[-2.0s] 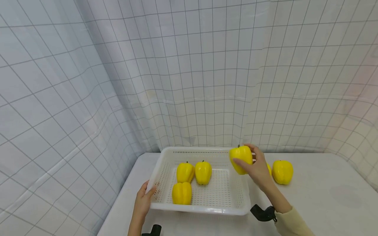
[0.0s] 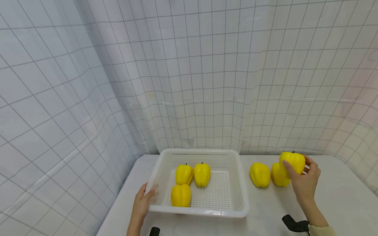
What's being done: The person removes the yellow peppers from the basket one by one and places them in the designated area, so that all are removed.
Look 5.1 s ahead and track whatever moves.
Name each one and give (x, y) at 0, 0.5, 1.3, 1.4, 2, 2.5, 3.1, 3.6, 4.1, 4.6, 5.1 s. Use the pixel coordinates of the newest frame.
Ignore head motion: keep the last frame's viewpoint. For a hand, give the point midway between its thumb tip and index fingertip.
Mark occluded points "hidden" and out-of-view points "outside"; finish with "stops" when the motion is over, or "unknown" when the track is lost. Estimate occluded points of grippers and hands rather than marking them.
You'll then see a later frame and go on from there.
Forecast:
yellow bell pepper: (292, 165) (304, 164) (305, 170) (304, 170) (304, 174) stops
right hand: (288, 159) (300, 159) (303, 165) (303, 166) (303, 168) (304, 170) (303, 169) (306, 169) (283, 157) (245, 156) (216, 160)

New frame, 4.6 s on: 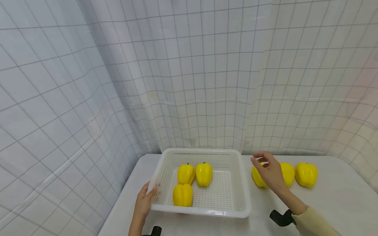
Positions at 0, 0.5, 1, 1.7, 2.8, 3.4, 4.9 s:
yellow bell pepper: (204, 174) (204, 174) (204, 174) (204, 174) (203, 176) (206, 180) (213, 165)
right hand: (247, 157) (218, 160) (200, 167) (194, 167) (195, 171) (197, 175) (206, 161)

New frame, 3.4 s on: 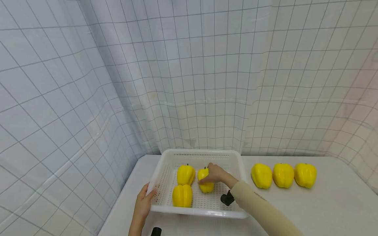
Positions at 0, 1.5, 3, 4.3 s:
yellow bell pepper: (206, 180) (213, 166) (259, 174) (268, 202)
right hand: (197, 176) (206, 162) (252, 168) (261, 196)

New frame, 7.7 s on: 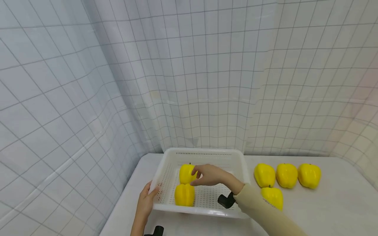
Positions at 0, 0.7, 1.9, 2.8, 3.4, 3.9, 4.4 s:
darker yellow bell pepper: (184, 195) (184, 195) (184, 196) (185, 195) (187, 195) (191, 193) (195, 187)
right hand: (186, 180) (178, 183) (175, 191) (176, 190) (176, 190) (180, 187) (184, 183)

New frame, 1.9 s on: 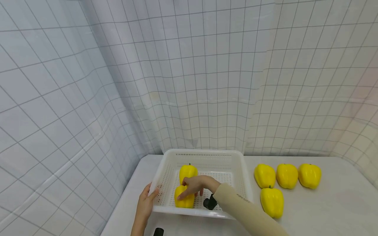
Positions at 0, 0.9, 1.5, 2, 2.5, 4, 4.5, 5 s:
darker yellow bell pepper: (184, 197) (185, 197) (187, 196) (191, 194) (195, 188) (210, 174) (224, 172) (249, 174)
right hand: (175, 192) (175, 192) (176, 192) (180, 189) (183, 184) (201, 170) (217, 166) (242, 167)

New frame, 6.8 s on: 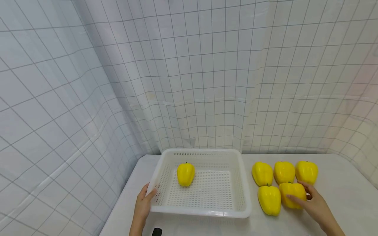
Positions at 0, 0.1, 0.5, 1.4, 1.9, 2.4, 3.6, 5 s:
right hand: (287, 185) (287, 185) (287, 187) (289, 187) (291, 185) (293, 178) (201, 162) (179, 169)

